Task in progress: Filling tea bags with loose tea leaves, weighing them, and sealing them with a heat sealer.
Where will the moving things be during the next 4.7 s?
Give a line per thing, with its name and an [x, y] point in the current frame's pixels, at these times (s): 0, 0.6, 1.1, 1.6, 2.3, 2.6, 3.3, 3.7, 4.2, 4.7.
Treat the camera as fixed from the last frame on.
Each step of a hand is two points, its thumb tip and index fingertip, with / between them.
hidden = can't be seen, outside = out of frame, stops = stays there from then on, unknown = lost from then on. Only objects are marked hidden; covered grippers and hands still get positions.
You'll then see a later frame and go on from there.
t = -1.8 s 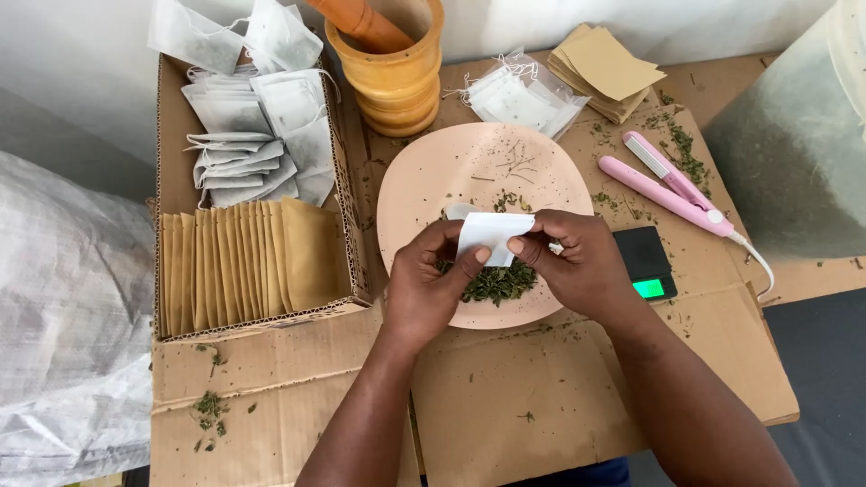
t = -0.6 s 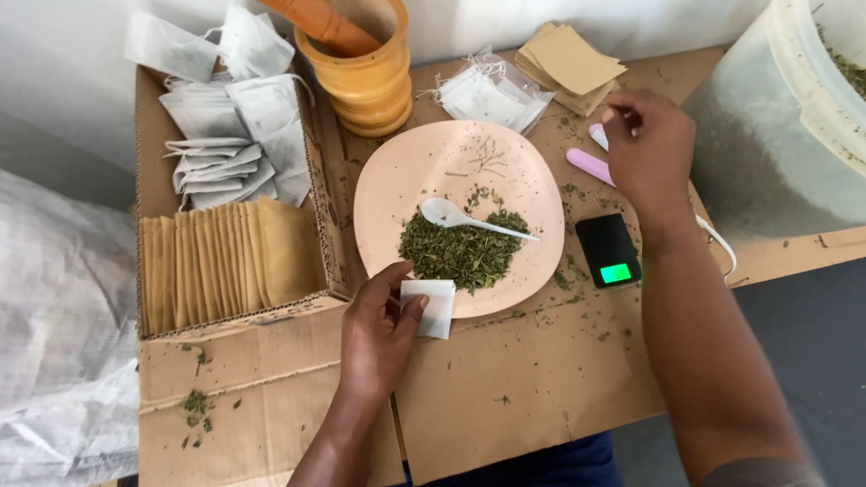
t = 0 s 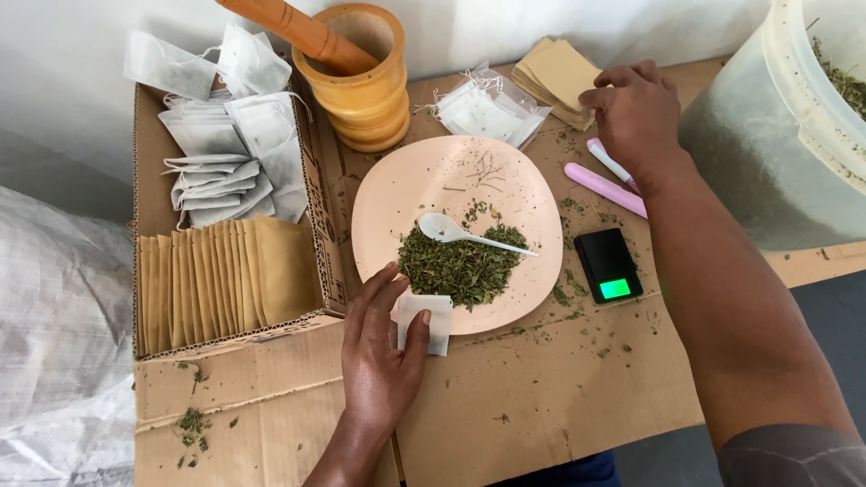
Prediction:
brown kraft paper pouch: [566, 73] [568, 74] [568, 67] [529, 87] [570, 74] [489, 151] [407, 192] [415, 194] [413, 182] [412, 165]
left hand: [420, 312]/[404, 281] [427, 298]/[412, 264] [455, 194]/[446, 159] [443, 204]/[436, 175] [441, 203]/[436, 177] [444, 204]/[428, 167] [419, 198]/[403, 183] [421, 201]/[405, 184] [420, 201]/[410, 178] [416, 205]/[412, 179]
right hand: [596, 106]/[581, 98] [600, 104]/[591, 101] [601, 85]/[598, 84] [583, 69]/[555, 82] [606, 71]/[602, 69] [521, 135]/[518, 127] [428, 188]/[427, 167] [432, 199]/[426, 175] [445, 190]/[435, 184] [437, 196]/[434, 184]

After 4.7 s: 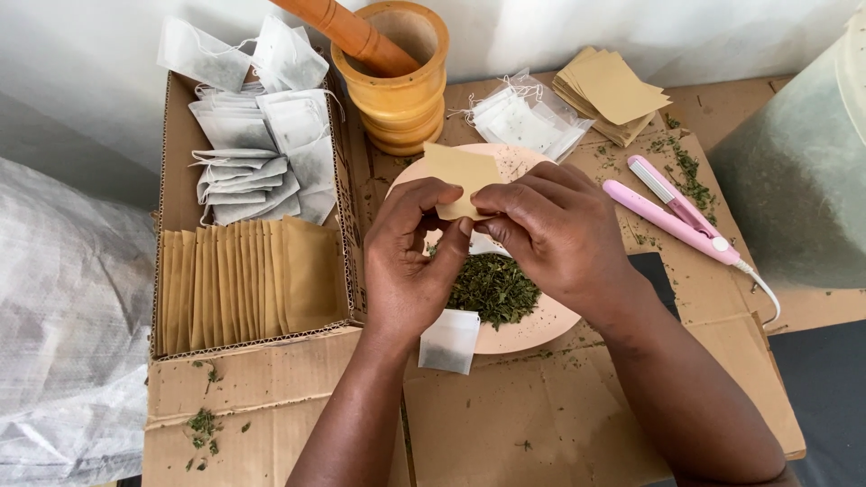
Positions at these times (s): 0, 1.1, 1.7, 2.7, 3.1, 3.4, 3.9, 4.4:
brown kraft paper pouch: [461, 179] [446, 173] [442, 167] [485, 199] [456, 191] [464, 195] [476, 203] [494, 211]
left hand: [460, 221]/[459, 193] [467, 220]/[458, 195] [456, 213]/[440, 188] [465, 220]/[467, 208] [454, 220]/[463, 200] [452, 215]/[460, 201] [463, 216]/[464, 205] [443, 240]/[464, 202]
right hand: [483, 212]/[482, 200] [505, 212]/[491, 221] [505, 210]/[476, 214] [489, 198]/[491, 200] [484, 223]/[482, 222] [485, 210]/[477, 204] [488, 227]/[517, 232] [501, 226]/[520, 227]

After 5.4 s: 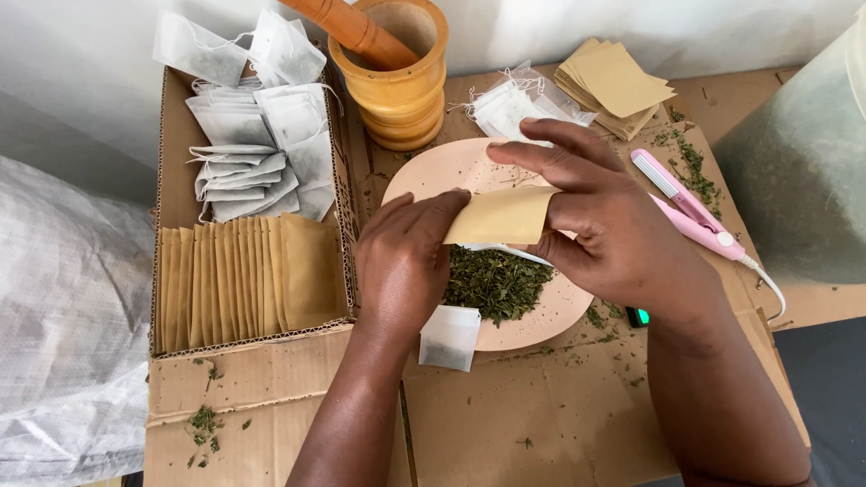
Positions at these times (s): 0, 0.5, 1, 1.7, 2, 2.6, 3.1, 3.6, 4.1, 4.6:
brown kraft paper pouch: [497, 216] [504, 219] [484, 240] [489, 245] [496, 257] [505, 237] [510, 226] [504, 237] [490, 276] [487, 276]
left hand: [415, 242]/[462, 193] [454, 257]/[483, 187] [492, 273]/[491, 183] [484, 276]/[493, 186] [482, 292]/[503, 197] [436, 239]/[462, 188] [404, 196]/[415, 168] [410, 210]/[414, 164] [475, 300]/[500, 212] [487, 308]/[504, 218]
right hand: [510, 237]/[537, 243] [528, 218]/[570, 240] [491, 256]/[524, 247] [510, 283]/[525, 282] [519, 275]/[543, 297] [545, 259]/[523, 272] [558, 256]/[533, 263] [557, 254]/[555, 286] [520, 294]/[531, 321] [530, 286]/[524, 315]

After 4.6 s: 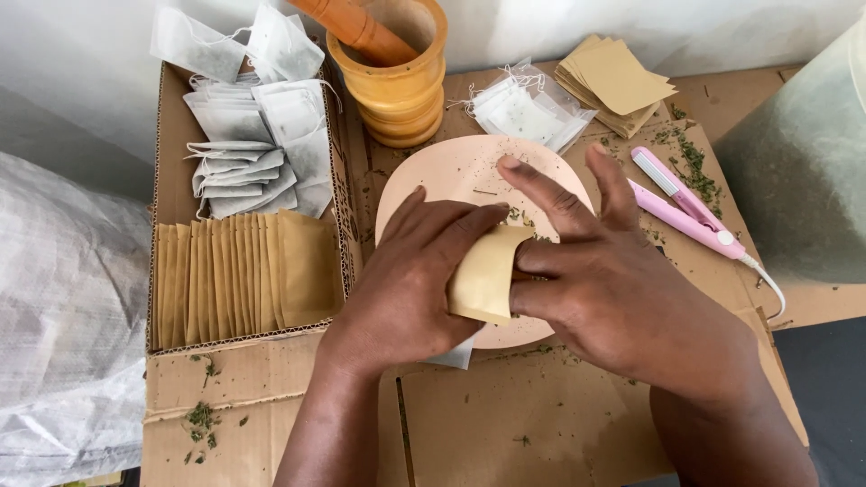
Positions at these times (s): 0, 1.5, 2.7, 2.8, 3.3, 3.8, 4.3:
white filled tea bag: [455, 353] [449, 334] [560, 173] [556, 165] [509, 186] [493, 197] [488, 197]
brown kraft paper pouch: [484, 275] [425, 230] [469, 217] [461, 212] [451, 209] [446, 208] [439, 204]
left hand: [485, 307]/[502, 216] [428, 258]/[424, 171] [475, 248]/[452, 165] [471, 235]/[432, 163] [465, 239]/[422, 160] [475, 236]/[416, 154] [465, 234]/[404, 151]
right hand: [527, 285]/[521, 314] [459, 328]/[474, 324] [599, 198]/[632, 151] [584, 199]/[614, 147] [536, 222]/[551, 171] [526, 227]/[535, 176] [529, 227]/[537, 171]

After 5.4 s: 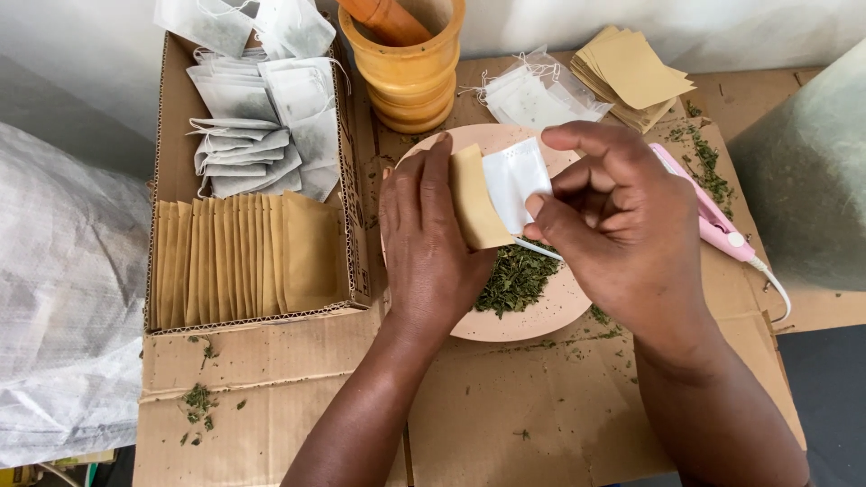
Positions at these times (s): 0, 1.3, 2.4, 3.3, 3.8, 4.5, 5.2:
white filled tea bag: [511, 187] [522, 234] hidden hidden hidden hidden hidden
brown kraft paper pouch: [475, 200] [497, 241] [504, 252] [505, 269] [505, 270] [519, 254] [518, 225]
left hand: [484, 233]/[442, 141] [528, 274]/[525, 183] [536, 294]/[544, 209] [531, 311]/[554, 223] [520, 308]/[558, 238] [479, 276]/[534, 216] [465, 252]/[510, 182]
right hand: [528, 203]/[548, 142] [542, 229]/[515, 230] [554, 229]/[528, 255] [540, 270]/[527, 266] [533, 276]/[525, 266] [550, 245]/[572, 270] [564, 229]/[556, 223]

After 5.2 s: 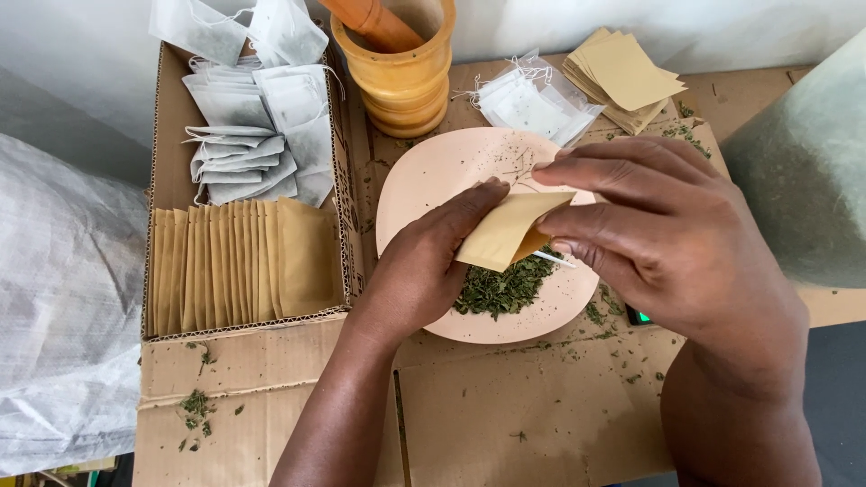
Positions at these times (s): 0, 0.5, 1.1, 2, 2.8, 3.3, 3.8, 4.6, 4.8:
brown kraft paper pouch: [507, 229] [501, 214] [496, 203] [506, 218] [497, 238] [495, 239] [494, 236] [499, 251] [500, 250]
pink handheld heat sealer: [690, 206] [690, 206] [690, 206] [690, 206] [690, 206] [690, 206] [690, 206] [709, 194] [759, 176]
left hand: [458, 255]/[500, 186] [449, 243]/[487, 172] [441, 231]/[473, 158] [489, 221]/[473, 167] [510, 239]/[513, 213] [485, 209]/[468, 246] [485, 214]/[440, 244] [481, 229]/[483, 237] [487, 227]/[489, 234]
right hand: [551, 232]/[542, 226] [547, 222]/[534, 215] [565, 192]/[556, 173] [535, 189]/[538, 128] [525, 217]/[511, 153] [527, 207]/[514, 157] [635, 147]/[632, 130] [674, 227]/[683, 177] [698, 214]/[724, 163]

